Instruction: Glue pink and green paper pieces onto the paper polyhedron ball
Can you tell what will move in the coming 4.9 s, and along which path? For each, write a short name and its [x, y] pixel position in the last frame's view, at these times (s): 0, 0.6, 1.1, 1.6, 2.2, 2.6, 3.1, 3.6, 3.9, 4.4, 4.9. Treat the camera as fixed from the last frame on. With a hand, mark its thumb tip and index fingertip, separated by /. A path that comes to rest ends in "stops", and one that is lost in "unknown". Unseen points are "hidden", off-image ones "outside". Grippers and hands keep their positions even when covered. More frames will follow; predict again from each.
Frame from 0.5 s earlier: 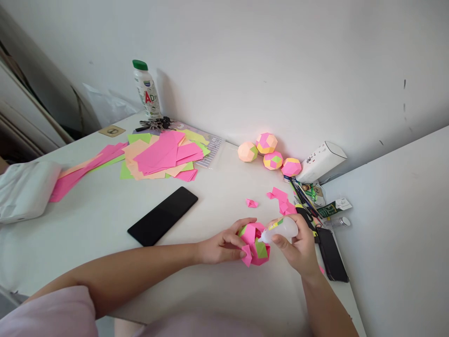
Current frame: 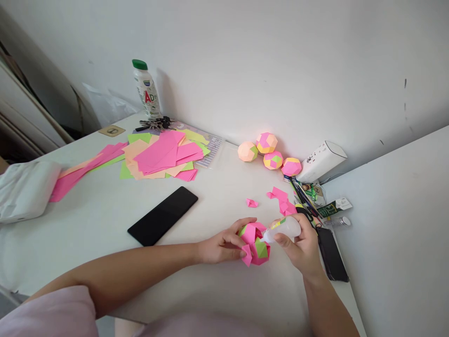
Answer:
small white glue bottle: [283, 229] [283, 229] [282, 228] [282, 231] [282, 231] [281, 233] [285, 233] [313, 219] [307, 226] [293, 225] [294, 226]
left hand: [246, 255]/[254, 259] [246, 255]/[253, 259] [245, 254]/[253, 258] [245, 254]/[253, 258] [246, 253]/[252, 259] [246, 254]/[254, 258] [246, 254]/[254, 258] [244, 252]/[249, 255] [243, 244]/[249, 247] stops
right hand: [273, 233]/[282, 225] [273, 233]/[281, 226] [274, 233]/[279, 221] [270, 237]/[275, 225] [270, 237]/[275, 226] [268, 239]/[273, 227] [273, 239]/[278, 224] [317, 222]/[318, 218] [311, 222]/[302, 232] [283, 228]/[294, 220] [292, 235]/[308, 223]

